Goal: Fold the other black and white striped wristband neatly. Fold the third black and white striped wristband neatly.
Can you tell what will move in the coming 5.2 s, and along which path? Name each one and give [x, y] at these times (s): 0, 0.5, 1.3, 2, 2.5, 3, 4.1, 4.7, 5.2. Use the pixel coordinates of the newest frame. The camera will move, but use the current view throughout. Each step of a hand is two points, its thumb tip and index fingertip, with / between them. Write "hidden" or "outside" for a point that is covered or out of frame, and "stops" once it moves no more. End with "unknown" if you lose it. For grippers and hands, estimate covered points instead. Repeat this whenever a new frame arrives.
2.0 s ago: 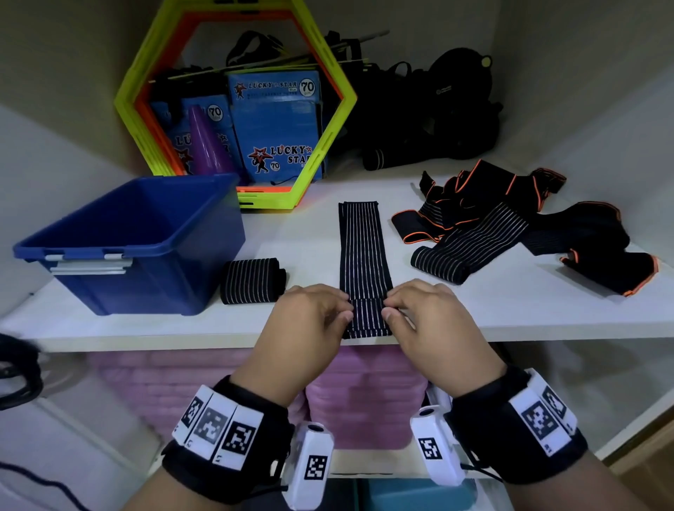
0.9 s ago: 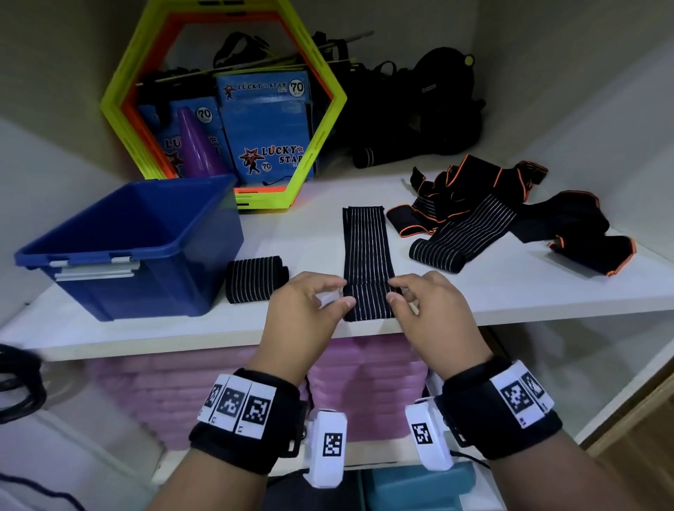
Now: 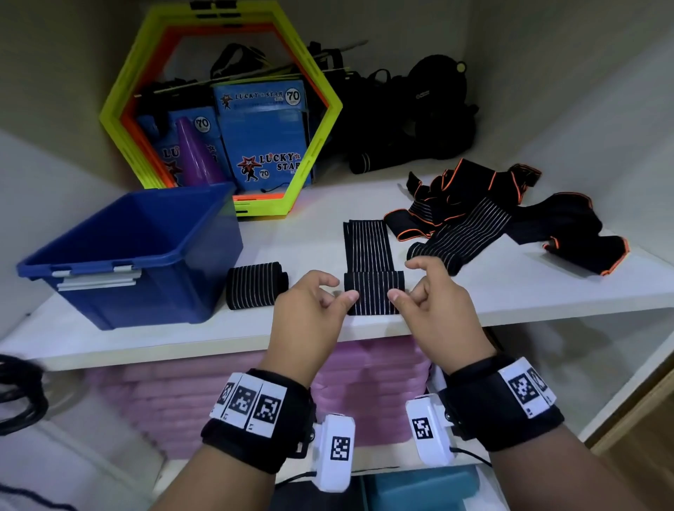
black and white striped wristband: [372, 276] [372, 277] [372, 280] [367, 285] [372, 282] [369, 288] [373, 295] [339, 283] [334, 277]
left hand: [352, 289]/[338, 282] [359, 296]/[360, 287] [351, 298]/[330, 269] [354, 296]/[352, 284] [351, 293]/[342, 279] [349, 308]/[355, 303] [352, 283]/[352, 291] [325, 303]/[316, 283] [339, 283]/[335, 265]
right hand: [394, 290]/[407, 266] [394, 290]/[399, 279] [401, 296]/[408, 276] [383, 299]/[384, 283] [390, 283]/[397, 283] [384, 290]/[389, 282] [382, 287]/[401, 275] [358, 288]/[360, 271] [385, 267]/[389, 254]

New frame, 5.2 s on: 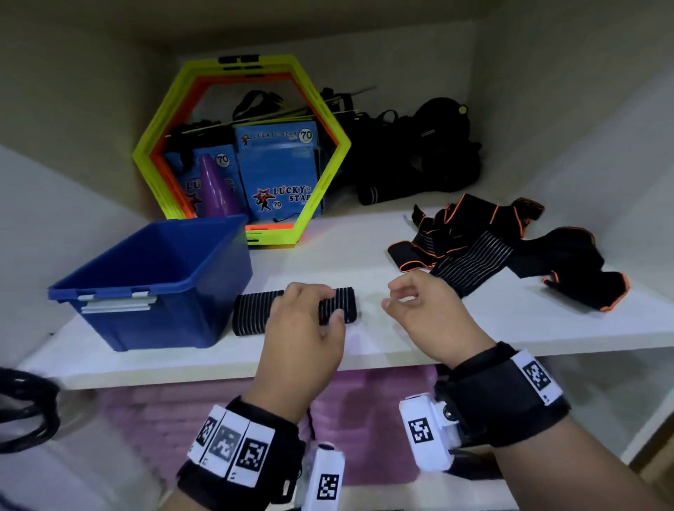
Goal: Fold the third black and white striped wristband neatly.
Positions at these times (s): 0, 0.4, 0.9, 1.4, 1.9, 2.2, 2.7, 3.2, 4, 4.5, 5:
black and white striped wristband: [337, 306] [318, 303] [318, 303] [318, 303] [318, 303] [318, 303] [318, 303] hidden hidden hidden hidden
black and white striped wristband: [476, 262] [484, 264] [462, 270] [442, 284] [449, 289] [456, 293] [458, 277] [462, 239] [474, 223] [443, 238] [435, 253]
left hand: [338, 313]/[335, 295] [450, 296]/[453, 279] [436, 250]/[449, 248] [450, 253]/[448, 244] [449, 259]/[456, 255] [478, 284]/[460, 292] [462, 287]/[474, 268] [419, 207]/[449, 206] [415, 227]/[418, 214] [415, 233]/[413, 212] [418, 217]/[412, 217]
right hand: [383, 298]/[387, 286] [520, 242]/[525, 248] [547, 250]/[563, 240] [515, 277]/[508, 258] [520, 273]/[516, 249] [518, 267]/[515, 246] [511, 211]/[510, 207] [531, 134]/[534, 135] [485, 174]/[483, 168] [472, 196]/[471, 192] [485, 193]/[486, 186]

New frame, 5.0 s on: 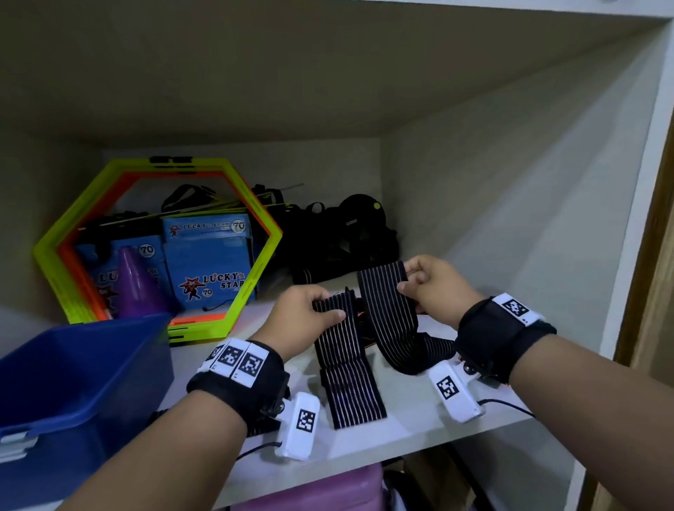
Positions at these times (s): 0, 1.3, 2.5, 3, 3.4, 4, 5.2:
black and white striped wristband: [363, 342] [369, 340] [361, 348] [360, 357] [359, 366] [368, 335] [340, 285]
left hand: [345, 309]/[339, 309] [343, 300]/[343, 270] [347, 288]/[334, 265] [341, 280]/[328, 271] [331, 277]/[322, 262] [334, 255]/[316, 226] [299, 190]/[294, 174]
right hand: [399, 284]/[399, 278] [398, 267]/[401, 264] [382, 295]/[383, 288] [372, 308]/[372, 304] [355, 306]/[366, 275] [380, 252]/[380, 230] [348, 190]/[349, 180]

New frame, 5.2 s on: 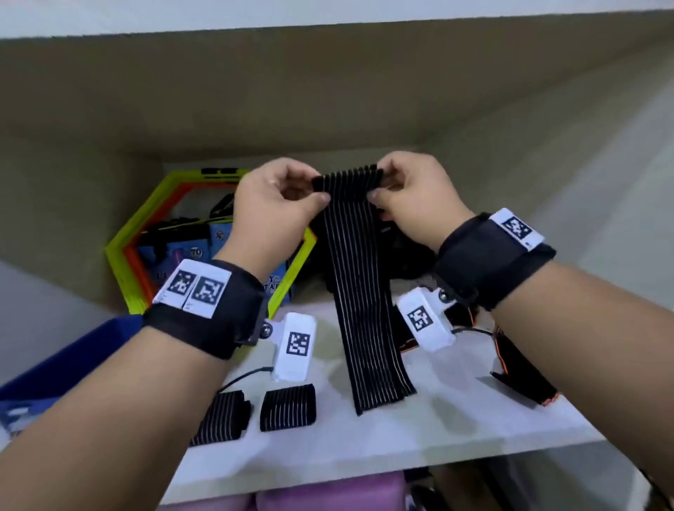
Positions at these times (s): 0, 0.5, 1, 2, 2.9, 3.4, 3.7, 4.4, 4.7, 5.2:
black and white striped wristband: [362, 290] [362, 289] [374, 301] [353, 354] [365, 373] [366, 372] [362, 371] [360, 384] [356, 379] [353, 380]
black wrap with orange trim: [455, 316] [455, 316] [455, 316] [455, 316] [443, 301] [402, 328] [400, 328] [428, 316] stops
left hand: [326, 199]/[320, 184] [323, 181]/[315, 180] [332, 213]/[312, 175] [344, 378]/[343, 366] [380, 441]/[372, 420] [378, 443]/[369, 420] [381, 420]/[370, 405] [333, 314]/[320, 325] [317, 331]/[315, 332] [321, 312]/[327, 312]
right hand: [373, 198]/[373, 189] [385, 189]/[391, 184] [390, 188]/[388, 182] [381, 366]/[377, 359] [377, 354]/[390, 346] [393, 357]/[405, 339] [398, 335]/[410, 334] [363, 314]/[373, 315] [358, 320]/[367, 322] [352, 316]/[353, 322]

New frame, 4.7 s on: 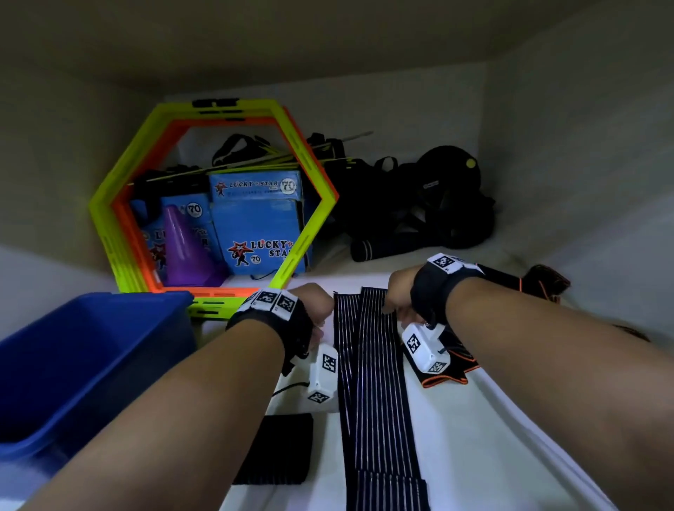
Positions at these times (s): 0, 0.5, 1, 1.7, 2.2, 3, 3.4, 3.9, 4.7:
black and white striped wristband: [375, 390] [372, 390] [375, 399] [374, 412] [372, 431] [396, 456] [390, 447] [380, 449] [372, 446]
left hand: [329, 322]/[326, 325] [336, 298]/[342, 299] [343, 302]/[342, 310] [355, 396]/[348, 410] outside/[374, 501] outside outside [364, 508]/[357, 487] outside/[368, 501]
right hand: [384, 310]/[396, 316] [377, 304]/[378, 310] [384, 314]/[384, 320] [415, 384]/[396, 393] outside/[397, 487] outside/[422, 507] outside [425, 505]/outside [414, 510]/[402, 490]

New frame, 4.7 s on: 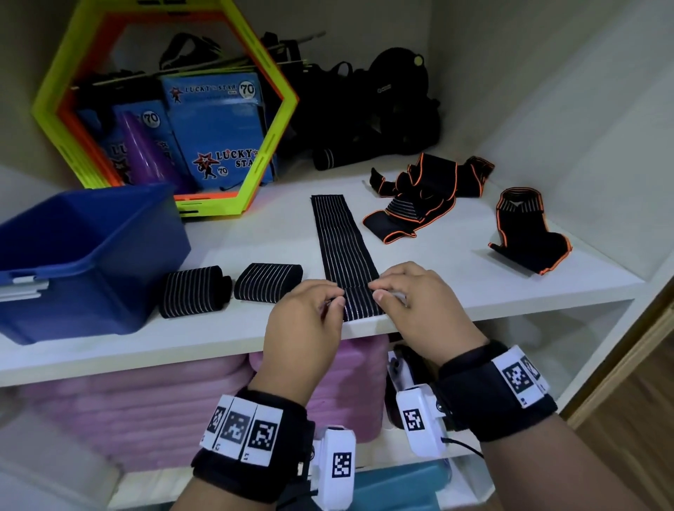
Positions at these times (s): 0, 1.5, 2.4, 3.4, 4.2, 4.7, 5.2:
black and white striped wristband: [345, 259] [348, 262] [351, 263] [361, 277] [365, 278] [367, 277] [374, 278]
left hand: [340, 297]/[345, 293] [339, 305]/[342, 282] [343, 298]/[339, 285] [364, 321]/[349, 287] [348, 285]/[339, 276] [359, 305]/[355, 268] [355, 275]/[345, 269]
right hand: [376, 292]/[367, 286] [377, 287]/[370, 263] [386, 279]/[408, 300] [380, 322]/[378, 280] [386, 281]/[387, 263] [375, 305]/[380, 269] [390, 268]/[403, 260]

